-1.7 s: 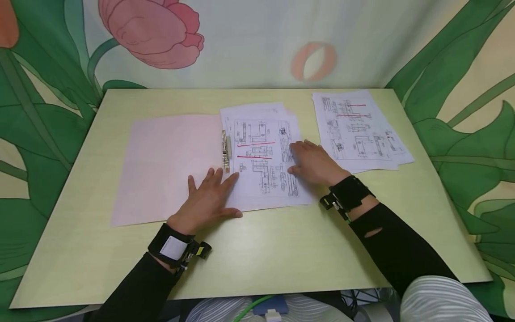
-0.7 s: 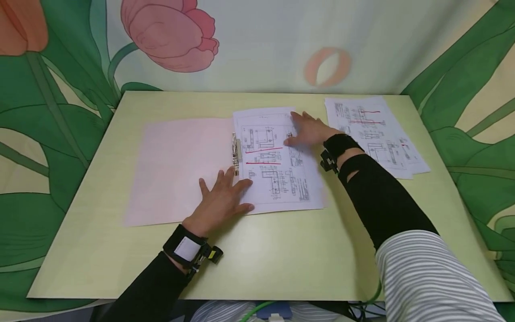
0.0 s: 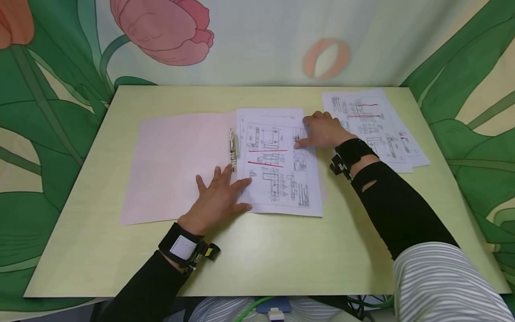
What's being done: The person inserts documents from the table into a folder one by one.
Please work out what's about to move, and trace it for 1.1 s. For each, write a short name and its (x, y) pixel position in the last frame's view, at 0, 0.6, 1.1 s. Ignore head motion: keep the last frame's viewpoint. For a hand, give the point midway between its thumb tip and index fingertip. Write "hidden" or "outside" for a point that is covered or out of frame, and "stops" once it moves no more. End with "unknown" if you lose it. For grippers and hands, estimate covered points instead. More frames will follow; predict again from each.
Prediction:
right hand: (297, 134) (302, 142) (308, 144)

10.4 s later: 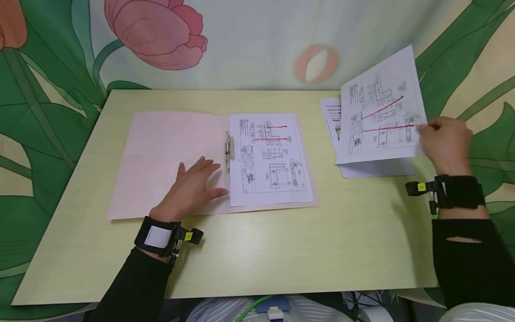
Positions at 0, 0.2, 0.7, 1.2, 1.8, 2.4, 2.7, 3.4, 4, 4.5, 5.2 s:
technical drawing with diverging red lines: (381, 112) (380, 101) (312, 120) (275, 155) (270, 154) stops
sheet with text and two small photos: (332, 118) (332, 118) (332, 118) (332, 118) (332, 118) (332, 118) (332, 118) (332, 118) (332, 118) (332, 118) (366, 137)
right hand: (416, 126) (413, 123) (343, 147) (309, 168) (301, 166) (301, 168) (301, 168) (305, 170) (307, 173) (347, 152) (385, 159)

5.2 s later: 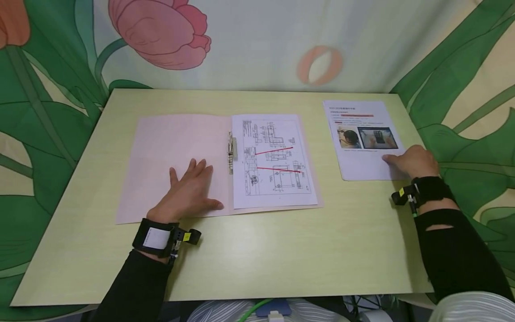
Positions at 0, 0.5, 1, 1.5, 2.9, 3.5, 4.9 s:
sheet with text and two small photos: (369, 139) (367, 139) (367, 131) (358, 103) (273, 159) stops
right hand: (389, 161) (395, 157) (398, 141) (378, 135) (301, 173) (303, 171) unknown

